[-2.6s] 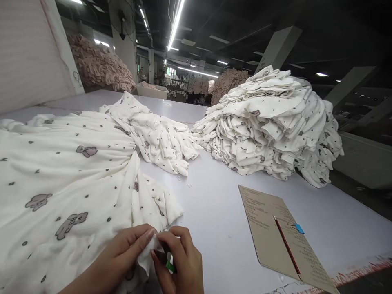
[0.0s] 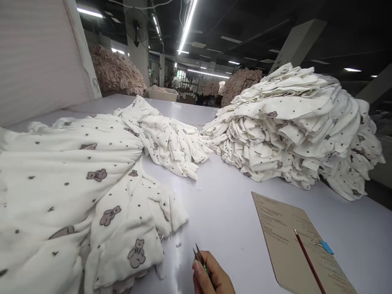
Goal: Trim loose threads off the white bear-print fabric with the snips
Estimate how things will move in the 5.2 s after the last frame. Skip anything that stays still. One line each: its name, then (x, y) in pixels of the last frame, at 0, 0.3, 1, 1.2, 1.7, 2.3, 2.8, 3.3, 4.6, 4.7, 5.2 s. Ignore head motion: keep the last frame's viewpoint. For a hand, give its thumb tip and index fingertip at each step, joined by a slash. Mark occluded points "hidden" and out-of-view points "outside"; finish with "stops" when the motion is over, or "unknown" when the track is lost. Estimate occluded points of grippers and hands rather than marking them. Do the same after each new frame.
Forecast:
green-handled thread snips: hidden hidden hidden (159, 263) (172, 254) (162, 247) (153, 254) (154, 245) (155, 244) (156, 244) (156, 250)

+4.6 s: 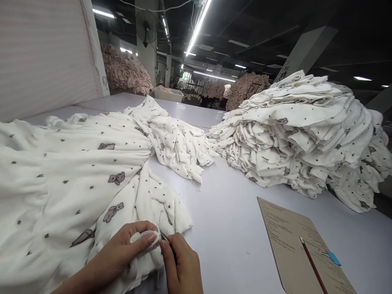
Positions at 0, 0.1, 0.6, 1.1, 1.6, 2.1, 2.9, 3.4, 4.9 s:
green-handled thread snips: (168, 242) (169, 242) (169, 248) (199, 244) (193, 248) (177, 244) (181, 255) (169, 247) (171, 268)
left hand: (158, 229)/(156, 236) (159, 231)/(156, 242) (163, 239)/(161, 249) (104, 196)/(111, 196) (157, 233)/(153, 241) (156, 231)/(155, 237) (162, 232)/(157, 239) (164, 234)/(158, 243) (146, 263)/(154, 273)
right hand: (163, 240)/(163, 257) (166, 241)/(166, 260) (163, 246)/(163, 263) (195, 242)/(198, 262) (187, 248)/(185, 261) (165, 235)/(166, 248) (165, 249)/(165, 250) (161, 246)/(159, 256) (161, 266)/(168, 286)

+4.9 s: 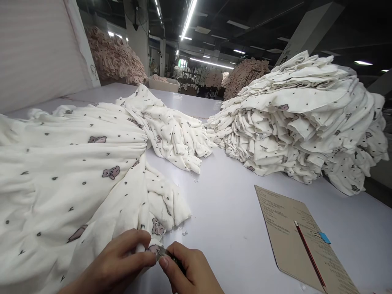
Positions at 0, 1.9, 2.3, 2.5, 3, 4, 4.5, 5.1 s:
green-handled thread snips: (170, 257) (193, 212) (177, 215) (182, 225) (173, 222) (176, 241) (165, 235) (164, 236)
white bear-print fabric: (100, 202) (88, 205) (90, 202) (88, 202) stops
left hand: (144, 255)/(153, 264) (100, 257)/(107, 246) (163, 230)/(164, 220) (144, 212)/(149, 203) (129, 228)/(137, 232) (154, 222)/(153, 233) (154, 222)/(153, 233) (155, 227)/(153, 239)
right hand: (160, 257)/(168, 274) (186, 208)/(187, 204) (167, 213)/(168, 221) (160, 223)/(165, 210) (159, 220)/(160, 233) (163, 239)/(162, 243) (154, 235)/(155, 237) (155, 236)/(155, 244)

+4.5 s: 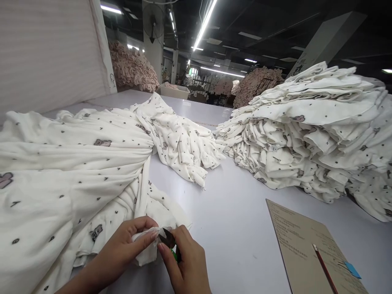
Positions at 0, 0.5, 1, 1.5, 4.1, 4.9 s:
green-handled thread snips: (171, 243) (169, 244) (176, 251) (175, 256) (187, 236) (183, 216)
left hand: (161, 229)/(159, 240) (162, 234)/(159, 246) (155, 244)/(161, 243) (154, 249)/(161, 245) unknown
right hand: (160, 243)/(161, 244) (161, 244)/(161, 252) (166, 247)/(172, 266) (165, 253)/(171, 271) (173, 235)/(177, 237) (175, 205)/(175, 219)

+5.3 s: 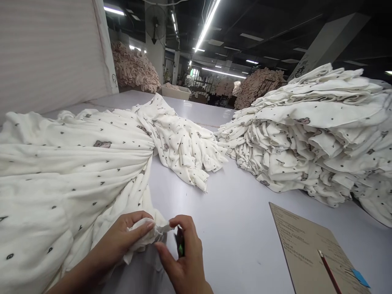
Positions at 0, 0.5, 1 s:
green-handled thread snips: (180, 243) (179, 251) (167, 241)
right hand: (161, 238)/(166, 227) (164, 244)/(167, 245) (161, 239)/(159, 247)

